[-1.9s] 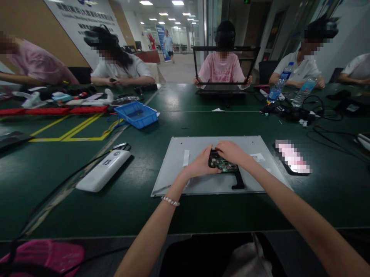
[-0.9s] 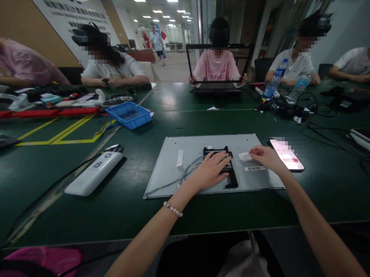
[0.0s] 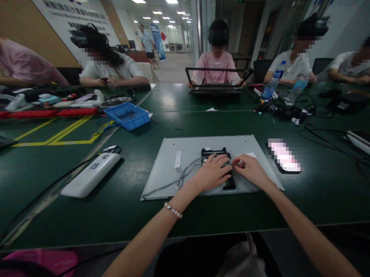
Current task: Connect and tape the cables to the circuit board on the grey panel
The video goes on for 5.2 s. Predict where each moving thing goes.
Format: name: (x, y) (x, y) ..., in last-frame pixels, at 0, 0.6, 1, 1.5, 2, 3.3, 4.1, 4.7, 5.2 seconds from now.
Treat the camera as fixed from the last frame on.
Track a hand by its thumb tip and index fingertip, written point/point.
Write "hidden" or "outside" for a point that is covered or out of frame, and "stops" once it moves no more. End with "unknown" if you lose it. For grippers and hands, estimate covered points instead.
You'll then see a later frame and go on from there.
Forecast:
long white tape strip: (178, 159) (178, 159) (179, 162) (184, 168) (186, 171) (187, 171) (184, 165) (176, 159) (176, 159)
left hand: (230, 176)/(232, 170) (184, 150)/(187, 141) (178, 156)/(180, 156) (176, 158)/(177, 158) (179, 166)/(179, 156) (188, 176)/(187, 167) (182, 172)/(186, 172) (181, 173)/(183, 174) (179, 173)/(182, 175)
right hand: (235, 167)/(233, 166) (238, 162)/(235, 162) (238, 162)/(235, 162) (234, 159)/(227, 155) (188, 206)/(185, 189) (231, 174)/(227, 172) (247, 162)/(241, 160) (226, 154)/(219, 150) (212, 147)/(211, 147)

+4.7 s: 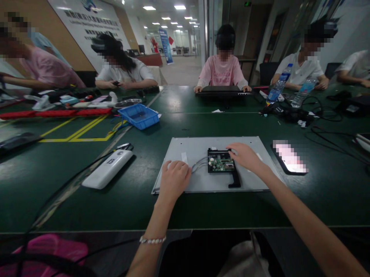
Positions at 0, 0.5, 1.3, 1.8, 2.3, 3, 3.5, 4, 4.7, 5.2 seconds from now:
small white tape piece: (213, 148) (214, 148) (234, 145) (234, 145) (234, 145) (231, 144) (212, 146) stops
left hand: (189, 169)/(190, 170) (188, 169)/(189, 171) (190, 167)/(193, 166) (219, 159)/(220, 139) (215, 173)/(215, 144) (211, 172)/(213, 144) (212, 173)/(214, 144) (212, 173)/(213, 144) (182, 157)/(184, 151) (182, 149)/(183, 151)
right hand: (231, 152)/(225, 149) (218, 146)/(216, 146) (245, 148)/(242, 146) (249, 159)/(245, 153) (252, 154)/(251, 155) (233, 143)/(232, 145) (216, 148)/(215, 151) (217, 150)/(214, 150) (227, 155)/(221, 154) (228, 155)/(222, 155)

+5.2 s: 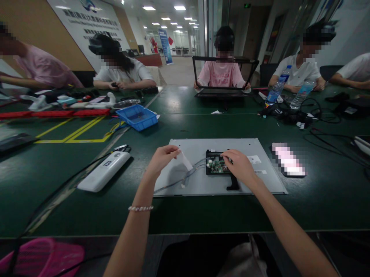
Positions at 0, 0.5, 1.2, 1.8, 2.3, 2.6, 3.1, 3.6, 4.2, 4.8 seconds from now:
long white tape strip: (187, 162) (192, 173) (191, 171) (192, 174) hidden hidden hidden hidden hidden (186, 157)
left hand: (181, 152)/(181, 153) (187, 165)/(187, 164) (190, 178)/(191, 170) (190, 177)/(191, 168) (203, 157)/(206, 149) (213, 152)/(213, 153) (214, 144)/(213, 147) (205, 168)/(203, 159) (187, 166)/(190, 165) (188, 167)/(188, 167)
right hand: (227, 158)/(221, 157) (200, 187)/(194, 176) (196, 209)/(194, 186) (212, 196)/(206, 183) (253, 162)/(249, 162) (249, 152)/(244, 152) (248, 158)/(243, 159) (249, 159)/(243, 159) (252, 157)/(247, 156) (253, 158)/(248, 157)

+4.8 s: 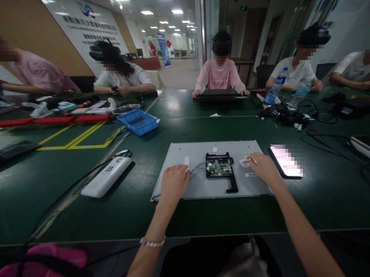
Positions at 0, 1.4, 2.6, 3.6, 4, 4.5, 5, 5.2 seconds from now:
small white tape piece: (214, 149) (214, 149) (214, 149) (230, 149) (234, 152) stops
left hand: (188, 171)/(189, 171) (189, 161)/(192, 153) (215, 180)/(213, 153) stops
right hand: (252, 160)/(247, 159) (248, 162)/(243, 155) (240, 158)/(236, 153) (232, 148)/(231, 150) (239, 153)/(236, 153) (247, 159)/(243, 155) (248, 163)/(244, 159) (246, 159)/(244, 155)

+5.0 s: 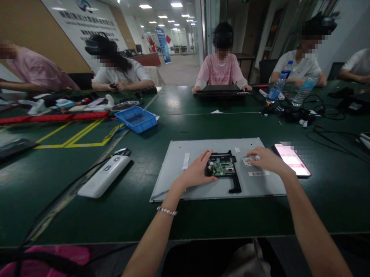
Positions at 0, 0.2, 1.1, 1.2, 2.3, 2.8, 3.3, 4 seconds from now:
small white tape piece: (237, 149) (237, 149) (238, 148) (234, 149) (214, 151) stops
right hand: (251, 161)/(248, 157) (249, 157)/(247, 152) (240, 149)/(238, 148) (236, 148)/(233, 147) (218, 156)/(213, 152) unknown

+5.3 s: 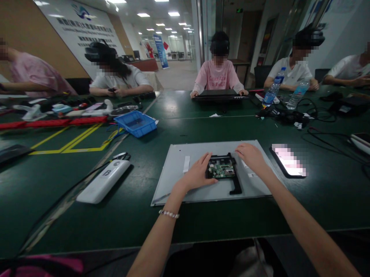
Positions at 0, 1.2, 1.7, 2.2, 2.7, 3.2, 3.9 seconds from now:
small white tape piece: (236, 153) (236, 154) (234, 153) (219, 152) (213, 154) stops
right hand: (237, 152)/(234, 153) (253, 156)/(250, 154) (240, 155)/(237, 156) (223, 152)/(221, 152) (217, 155)/(215, 157) (217, 155)/(214, 157) (254, 160)/(249, 155)

